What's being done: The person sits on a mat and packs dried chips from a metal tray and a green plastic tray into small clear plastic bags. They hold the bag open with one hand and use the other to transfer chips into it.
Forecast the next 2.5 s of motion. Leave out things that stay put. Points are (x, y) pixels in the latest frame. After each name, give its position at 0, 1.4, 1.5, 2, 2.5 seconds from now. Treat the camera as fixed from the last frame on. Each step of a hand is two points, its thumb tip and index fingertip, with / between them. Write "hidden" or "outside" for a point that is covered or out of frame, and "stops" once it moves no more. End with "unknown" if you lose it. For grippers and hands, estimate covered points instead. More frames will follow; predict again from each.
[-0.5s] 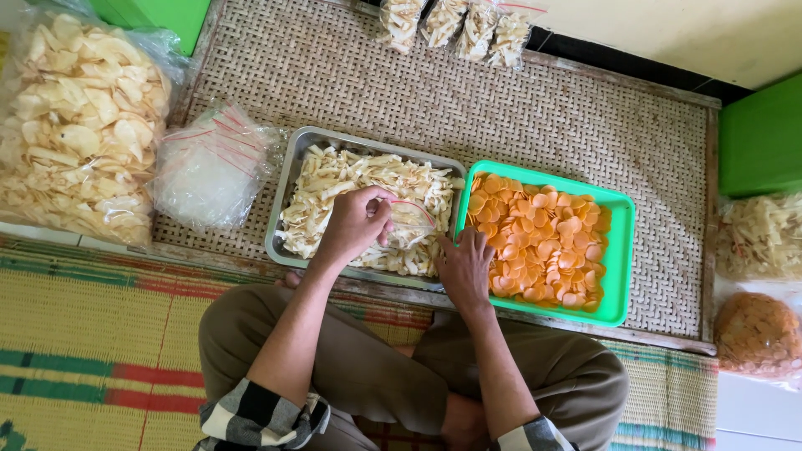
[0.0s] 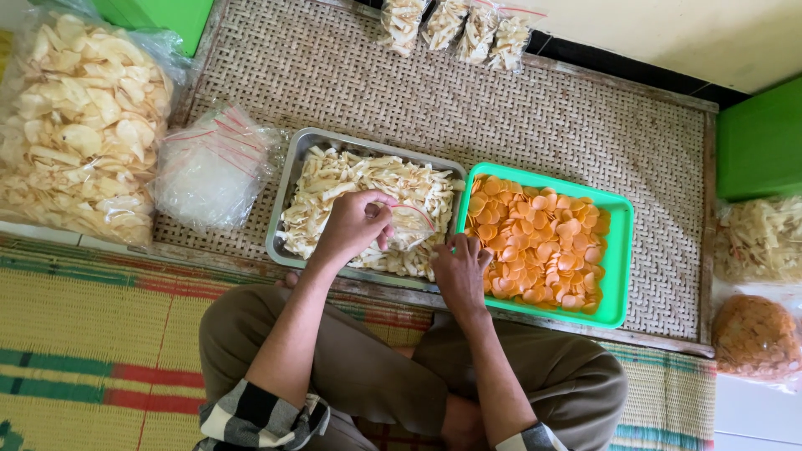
right hand: (438, 263)/(437, 256) (406, 234)/(416, 220) (396, 240)/(411, 219) (442, 231)/(444, 214) (421, 265)/(426, 250)

